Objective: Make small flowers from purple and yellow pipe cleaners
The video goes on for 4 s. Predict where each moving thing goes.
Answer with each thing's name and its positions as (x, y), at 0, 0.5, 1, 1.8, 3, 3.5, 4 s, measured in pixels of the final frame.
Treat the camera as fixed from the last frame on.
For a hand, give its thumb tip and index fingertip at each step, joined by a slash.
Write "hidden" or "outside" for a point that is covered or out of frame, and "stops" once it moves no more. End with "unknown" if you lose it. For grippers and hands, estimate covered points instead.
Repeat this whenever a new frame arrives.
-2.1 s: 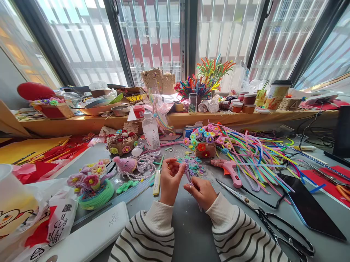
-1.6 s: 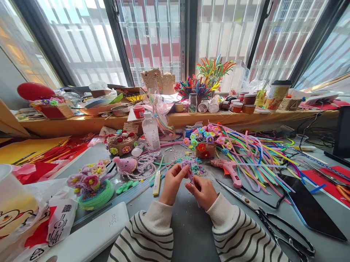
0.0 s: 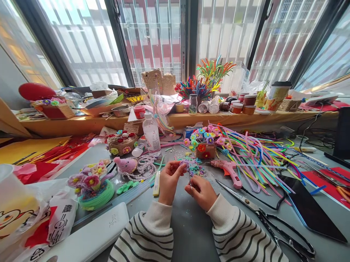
purple pipe cleaner flower: (184, 166) (184, 165) (184, 165) (187, 167) (194, 170) (187, 170) (184, 167)
small silver scissors: (191, 182) (191, 182) (193, 179) (193, 181) (206, 172) (198, 176) (189, 183)
left hand: (185, 166)/(182, 164) (183, 166)/(180, 164) (181, 165)/(180, 162) (188, 167)/(186, 167) (188, 171)/(190, 170) (185, 167)/(186, 167) (183, 165)/(183, 169)
right hand: (185, 186)/(193, 193) (185, 186)/(194, 194) (186, 184)/(195, 191) (188, 185)/(195, 192) (198, 173)/(198, 178) (194, 178)/(191, 185) (185, 190)/(186, 196)

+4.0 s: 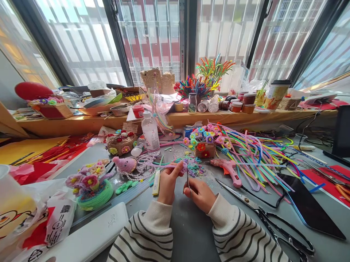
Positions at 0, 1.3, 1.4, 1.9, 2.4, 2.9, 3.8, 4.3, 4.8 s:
left hand: (182, 165)/(182, 169) (179, 164)/(179, 163) (180, 164)/(180, 163) (180, 164)/(181, 162) (184, 167)/(183, 165) (184, 166)/(183, 165) (183, 165)/(177, 160) stops
right hand: (185, 190)/(186, 195) (186, 183)/(194, 193) (185, 183)/(193, 193) (184, 185)/(195, 193) (186, 184)/(192, 193) (185, 184)/(196, 192) (184, 184)/(194, 193) (187, 185)/(189, 196) (189, 185)/(187, 198)

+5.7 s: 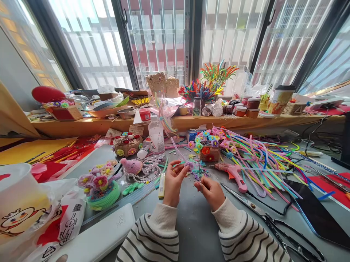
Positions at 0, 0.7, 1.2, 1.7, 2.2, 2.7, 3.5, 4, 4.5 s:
left hand: (187, 168)/(181, 162) (186, 167)/(184, 164) (193, 171)/(192, 168) (194, 172)/(192, 170) (194, 172)/(192, 170) (194, 173)/(193, 173) (191, 169)/(190, 168) (193, 170)/(191, 169) (194, 173)/(193, 170)
right hand: (194, 182)/(201, 192) (201, 185)/(202, 182) (196, 170)/(194, 170) (196, 171)/(195, 172) (196, 171)/(194, 171) (196, 171)/(194, 171) (195, 170)/(193, 169) (196, 170)/(193, 170) (196, 172)/(194, 173)

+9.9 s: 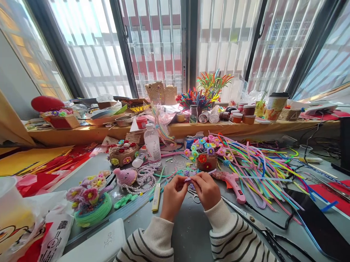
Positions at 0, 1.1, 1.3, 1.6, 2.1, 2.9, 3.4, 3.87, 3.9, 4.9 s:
purple pipe cleaner flower: (188, 180) (190, 178) (193, 175) (189, 179) (195, 178) (209, 168) (192, 176) (189, 178) (189, 178) (186, 180)
left hand: (189, 183)/(189, 181) (188, 184)/(190, 177) (188, 184)/(187, 173) (189, 184)/(189, 174) (192, 188)/(192, 174) (193, 185)/(197, 176) (189, 181)/(189, 171) (184, 178)/(188, 175) (185, 179)/(188, 175) (187, 181)/(188, 178)
right hand: (193, 180)/(190, 179) (194, 181)/(190, 177) (198, 177)/(196, 173) (194, 180)/(190, 175) (200, 182)/(196, 176) (214, 170)/(214, 170) (195, 176)/(194, 179) (192, 179)/(191, 179) (192, 179)/(191, 179) (191, 182)/(189, 183)

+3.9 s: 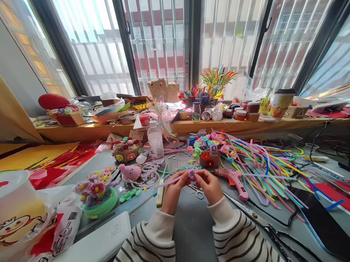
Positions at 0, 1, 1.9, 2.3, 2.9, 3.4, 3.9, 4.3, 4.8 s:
left hand: (187, 175)/(190, 172) (190, 177)/(191, 175) (188, 176)/(188, 172) (189, 177)/(190, 174) (192, 180)/(195, 177) (190, 179)/(193, 177) (189, 176)/(192, 172) (189, 176)/(191, 173) (188, 174)/(191, 175)
right hand: (195, 176)/(194, 176) (194, 179)/(192, 180) (195, 176)/(192, 181) (192, 179)/(190, 183) (194, 179)/(197, 185) (191, 180)/(191, 186) (194, 174)/(193, 181) (192, 176)/(192, 182) (191, 178)/(190, 181)

